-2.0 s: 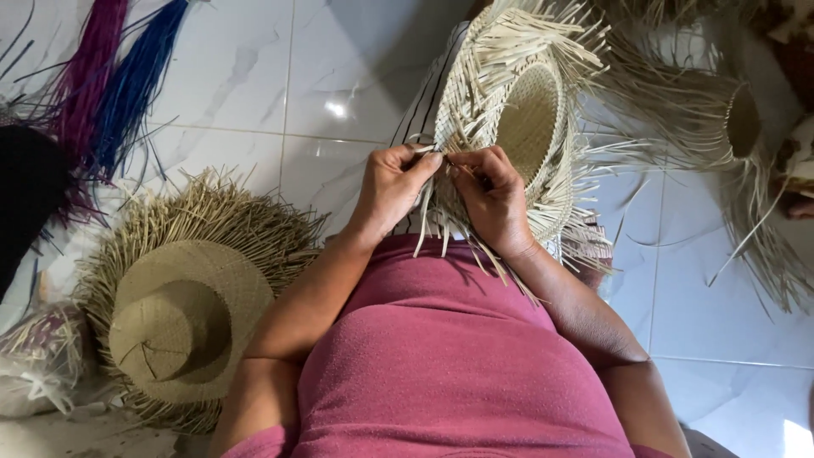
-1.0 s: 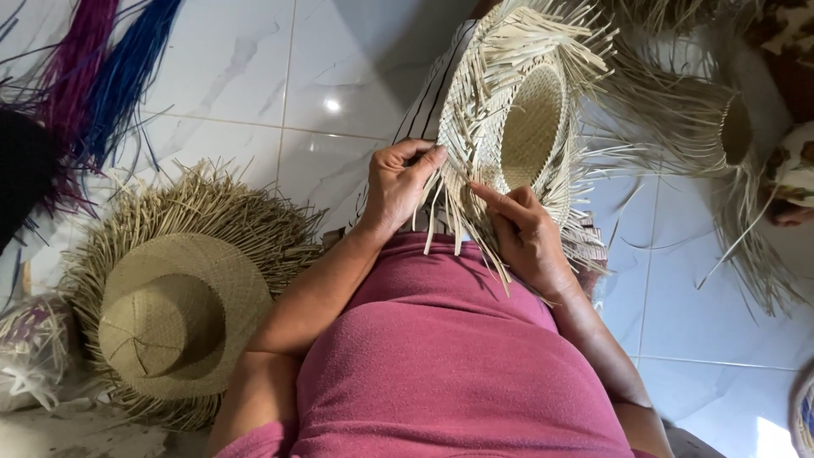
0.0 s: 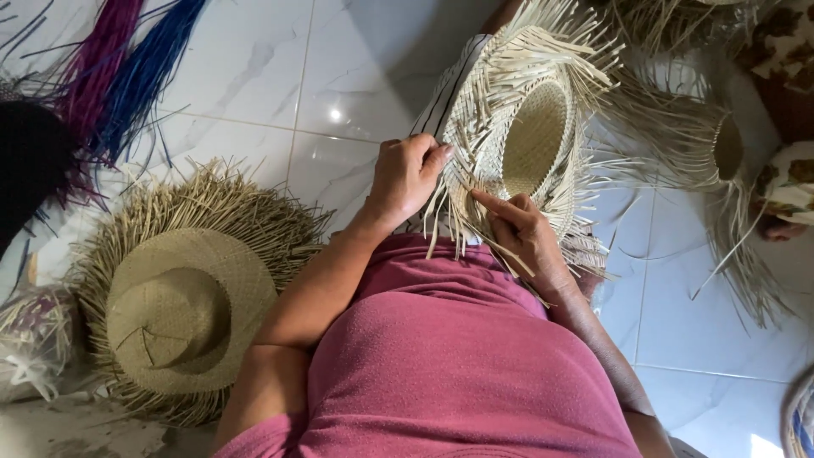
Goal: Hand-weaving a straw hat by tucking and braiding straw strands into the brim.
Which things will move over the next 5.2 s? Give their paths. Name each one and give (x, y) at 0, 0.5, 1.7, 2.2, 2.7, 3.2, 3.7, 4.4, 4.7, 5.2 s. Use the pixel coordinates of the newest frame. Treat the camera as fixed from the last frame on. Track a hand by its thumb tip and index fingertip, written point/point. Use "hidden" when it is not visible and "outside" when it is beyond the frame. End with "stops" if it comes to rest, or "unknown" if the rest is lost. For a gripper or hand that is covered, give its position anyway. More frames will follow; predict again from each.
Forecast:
pale partly woven straw hat with fringed brim: (521, 135) (526, 140) (514, 168) (505, 177) (512, 170) (524, 144) (525, 140) (524, 141) (532, 146) (537, 142)
left hand: (451, 150)/(440, 161) (451, 164)/(453, 161) (456, 191)/(452, 175) (461, 182)/(451, 174) (462, 175)/(458, 168) (461, 185)/(464, 180) (467, 178)/(460, 180) (462, 197)/(467, 174) (464, 198)/(470, 174) (468, 175)/(456, 182)
right hand: (495, 222)/(477, 196) (500, 225)/(484, 199) (501, 183)/(498, 184) (499, 187)/(495, 184) (504, 189)/(508, 198) (500, 194)/(497, 189) (502, 189)/(500, 193) (503, 193)/(498, 187) stops

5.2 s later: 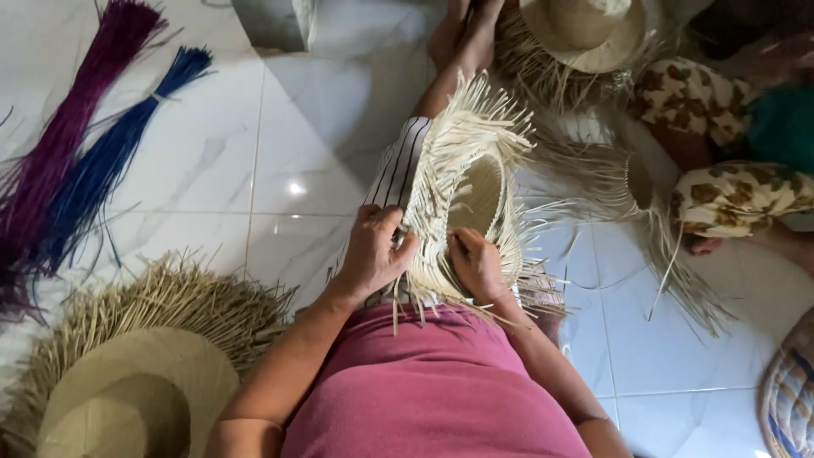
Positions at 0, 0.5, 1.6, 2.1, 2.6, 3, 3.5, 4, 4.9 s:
left hand: (412, 230)/(403, 237) (413, 219)/(401, 235) (412, 183)/(409, 207) (404, 211)/(404, 195) (408, 160)/(404, 198) (408, 201)/(414, 188) (418, 157)/(408, 192) (410, 189)/(410, 178) (369, 134)/(412, 155)

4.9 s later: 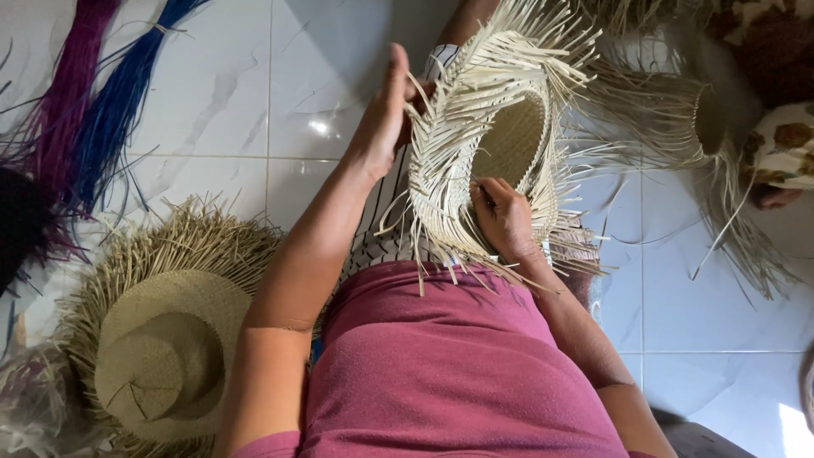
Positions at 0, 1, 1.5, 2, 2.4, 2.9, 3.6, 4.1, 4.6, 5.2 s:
left hand: (390, 62)/(443, 91) (425, 166)/(417, 183) (401, 156)/(408, 184) (422, 198)/(425, 201) (410, 202)/(411, 183) (412, 197)/(410, 193) (417, 191)/(410, 178) (416, 191)/(412, 172) (416, 200)/(411, 182) (409, 200)/(418, 189)
right hand: (474, 189)/(472, 187) (471, 189)/(470, 187) (472, 189)/(472, 188) (476, 186)/(472, 187) (468, 194)/(467, 189) (472, 187)/(470, 171) (443, 216)/(431, 197) (446, 217)/(434, 202) (444, 219)/(435, 204) (439, 216)/(432, 205)

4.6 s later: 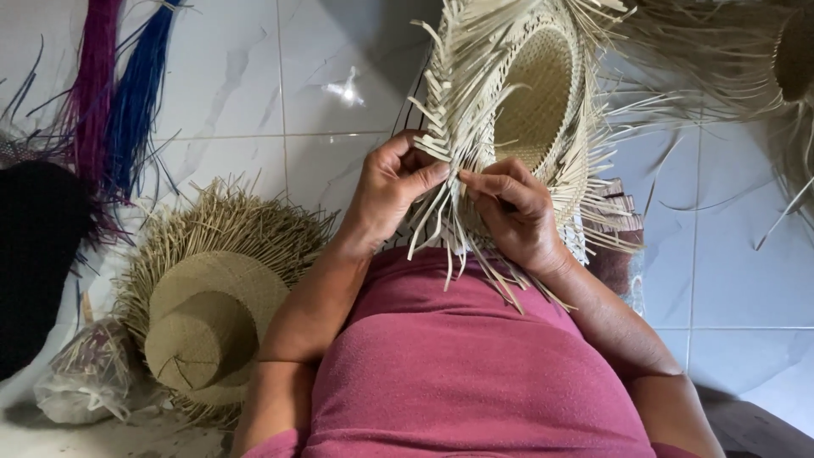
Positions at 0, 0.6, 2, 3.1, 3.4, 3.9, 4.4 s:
left hand: (444, 170)/(438, 150) (433, 174)/(442, 161) (449, 190)/(455, 189) (450, 172)/(427, 152) (419, 164)/(407, 134) (452, 170)/(451, 170) (439, 168)/(437, 173)
right hand: (475, 189)/(464, 175) (468, 188)/(460, 177) (468, 183)/(469, 177) (462, 186)/(457, 178) (465, 181)/(458, 170) (462, 185)/(451, 173) (484, 206)/(460, 180)

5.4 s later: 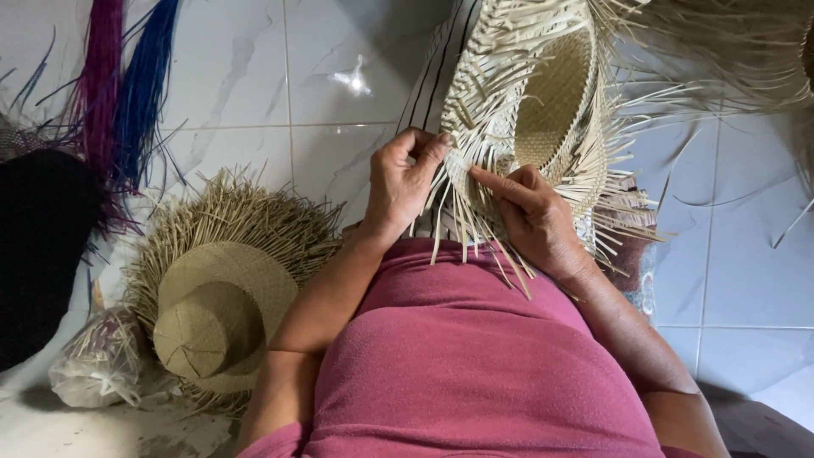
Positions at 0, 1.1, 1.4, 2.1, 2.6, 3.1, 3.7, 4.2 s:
left hand: (448, 139)/(446, 152) (456, 164)/(452, 152) (456, 162)/(452, 154) (445, 177)/(454, 159) (449, 174)/(454, 156) (443, 194)/(451, 151) (449, 174)/(456, 169) (443, 163)/(441, 162)
right hand: (503, 198)/(478, 171) (489, 188)/(475, 173) (487, 189)/(474, 174) (491, 186)/(478, 173) (482, 184)/(476, 176) (479, 172)/(480, 165) (474, 173)/(476, 168) (473, 176)/(475, 172)

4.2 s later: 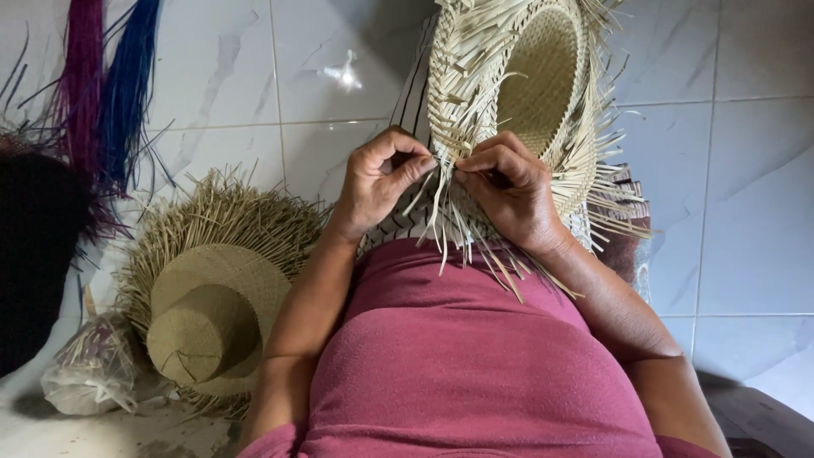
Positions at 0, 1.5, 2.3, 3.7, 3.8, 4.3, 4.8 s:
left hand: (430, 161)/(428, 159) (437, 157)/(421, 135) (435, 130)/(433, 131) (428, 140)/(428, 140) (423, 143)/(425, 141) (417, 152)/(433, 138) (439, 139)/(442, 134)
right hand: (459, 172)/(461, 168) (462, 171)/(455, 161) (460, 161)/(440, 137) (481, 171)/(454, 147) (481, 170)/(462, 147) (467, 168)/(449, 153) (464, 165)/(452, 151)

